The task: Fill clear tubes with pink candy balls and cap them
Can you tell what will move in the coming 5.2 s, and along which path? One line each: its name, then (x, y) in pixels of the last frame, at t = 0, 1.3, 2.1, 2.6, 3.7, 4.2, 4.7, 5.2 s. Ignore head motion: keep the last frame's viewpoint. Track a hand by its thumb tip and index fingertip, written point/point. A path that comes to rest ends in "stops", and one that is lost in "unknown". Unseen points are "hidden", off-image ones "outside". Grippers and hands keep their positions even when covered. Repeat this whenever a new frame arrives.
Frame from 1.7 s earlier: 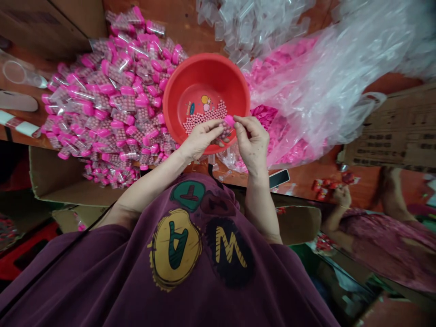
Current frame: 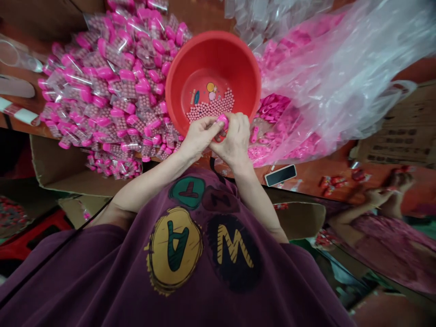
clear candy tube: (220, 131) (194, 145) (232, 117) (223, 119) (229, 127) (229, 131) stops
pink cap: hidden (258, 127) (244, 113) (246, 106) (235, 117) (236, 123) (234, 125) (230, 124)
left hand: (230, 117)/(225, 127) (201, 146)/(204, 142) (244, 119)/(240, 116) (234, 121)/(234, 116) (240, 126)/(234, 129) (238, 125)/(228, 132) (238, 128)/(230, 134) (237, 126)/(232, 131)
right hand: (206, 130)/(217, 114) (256, 132)/(256, 130) (251, 119)/(254, 113) (257, 107)/(250, 102) (239, 121)/(232, 113) (240, 127)/(232, 118) (240, 128)/(232, 120) (232, 131)/(229, 119)

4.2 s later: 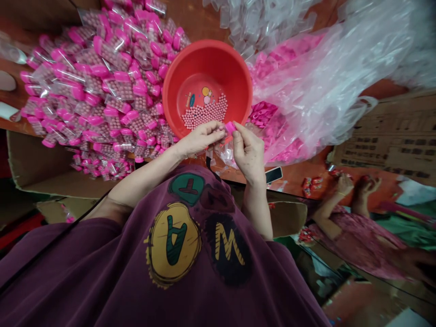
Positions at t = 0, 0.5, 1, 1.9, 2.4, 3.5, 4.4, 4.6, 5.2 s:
clear candy tube: (223, 134) (222, 136) (221, 136) (220, 138) (211, 135) hidden hidden hidden hidden
pink cap: (230, 127) (228, 129) (225, 128) (223, 129) (216, 128) hidden hidden hidden hidden
clear candy tube: hidden hidden hidden hidden hidden hidden (197, 118) (192, 114) (204, 113)
left hand: (232, 130)/(222, 136) (232, 132)/(224, 137) (231, 131)/(226, 134) (230, 131)/(225, 137) (220, 133)/(217, 133) (202, 131)/(205, 129) (171, 107)/(172, 100) unknown
right hand: (234, 131)/(227, 122) (234, 132)/(226, 124) (226, 135)/(223, 123) (210, 142)/(225, 120) (212, 134)/(212, 124) (234, 146)/(241, 138) (197, 121)/(193, 117) (186, 116)/(186, 106) (210, 112)/(205, 108)

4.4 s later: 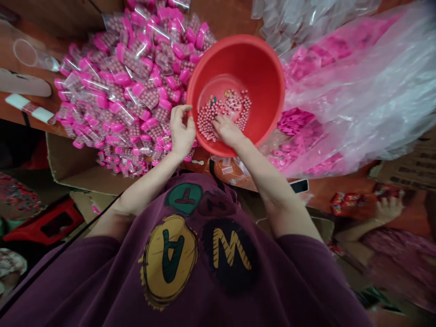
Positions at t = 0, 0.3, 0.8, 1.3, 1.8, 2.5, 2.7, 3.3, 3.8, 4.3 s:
clear candy tube: (216, 124) (212, 122) (226, 124) (221, 134) (244, 141) hidden hidden hidden hidden hidden
clear candy tube: hidden hidden hidden hidden hidden hidden hidden (233, 140) (227, 128) (230, 124)
right hand: (216, 128)/(212, 123) (206, 124)/(206, 113) (233, 125)/(227, 119) (220, 140)/(220, 140) (252, 143)/(253, 136) (263, 143)/(269, 135) (265, 146)/(276, 139) (243, 140)/(237, 138) (224, 133)/(228, 117) (232, 128)/(237, 114)

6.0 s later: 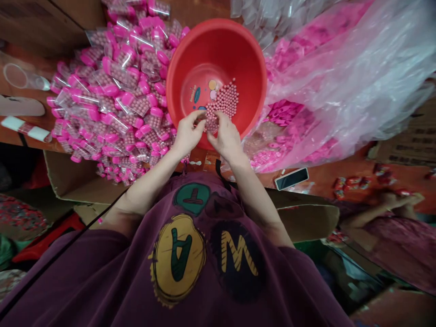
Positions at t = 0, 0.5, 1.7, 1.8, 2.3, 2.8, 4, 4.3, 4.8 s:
clear candy tube: (211, 122) (223, 129) (208, 135) (207, 135) hidden hidden hidden hidden hidden
clear candy tube: hidden hidden hidden hidden hidden hidden (214, 119) (205, 118) (214, 113)
left hand: (206, 120)/(209, 113) (219, 127)/(221, 124) (210, 136)/(215, 131) (210, 136)/(214, 131) (218, 159)/(221, 157) (223, 163)/(228, 160) (200, 132)/(198, 137) (197, 141)/(190, 144) (207, 110)/(212, 110)
right hand: (208, 129)/(211, 113) (218, 135)/(225, 117) (260, 151)/(264, 143) (264, 152)/(267, 145) (255, 148)/(267, 140) (220, 167)/(225, 165) (216, 123)/(211, 124) (197, 122)/(199, 112) (202, 118)/(214, 95)

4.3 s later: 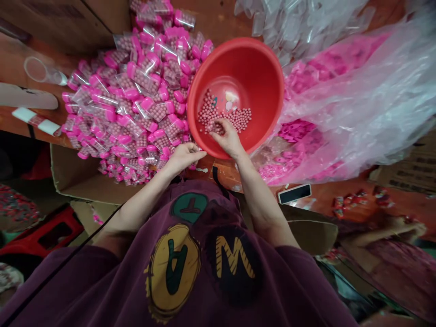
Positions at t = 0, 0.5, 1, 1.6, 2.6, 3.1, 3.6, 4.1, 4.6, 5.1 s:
clear candy tube: (217, 128) (230, 126) (225, 132) (230, 156) hidden hidden hidden hidden hidden hidden
clear candy tube: hidden hidden hidden hidden (240, 157) (228, 138) (241, 116) (219, 124) (231, 124) (221, 135)
left hand: (208, 151)/(201, 153) (224, 123)/(228, 123) (215, 135)/(224, 129) (240, 146)/(235, 153) (238, 159)/(245, 147) (213, 137)/(206, 125) (196, 126)/(187, 104) (194, 114)/(188, 97) (223, 121)/(230, 113) (218, 134)/(225, 126)
right hand: (209, 131)/(212, 121) (218, 130)/(231, 109) (233, 129)/(233, 123) (250, 166)/(250, 163) (233, 160)/(240, 150) (227, 140)/(228, 130) (240, 121)/(236, 123) (208, 127)/(213, 115) (229, 129)/(231, 112) (227, 138)/(223, 131)

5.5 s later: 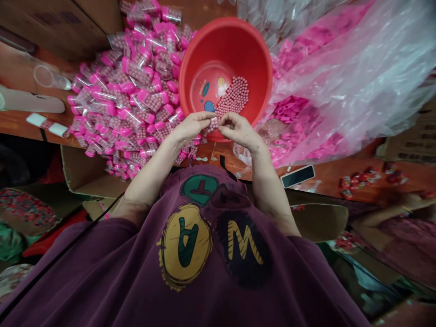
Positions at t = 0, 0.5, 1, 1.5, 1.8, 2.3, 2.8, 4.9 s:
clear candy tube: (214, 124) (216, 119) (224, 127) (224, 129) (227, 131) (231, 129) (227, 126) (235, 139)
left hand: (213, 122)/(219, 117) (212, 121)/(218, 112) (224, 127)/(229, 116) (224, 135)/(227, 120) (224, 135)/(229, 119) (230, 129)/(233, 118) (226, 127)/(230, 119) (245, 135)/(242, 128)
right hand: (217, 129)/(219, 125) (223, 115)/(224, 119) (229, 121)/(225, 119) (232, 120)/(227, 124) (237, 124)/(229, 125) (239, 120)/(230, 119) (238, 120)/(228, 121) (231, 140)/(228, 144)

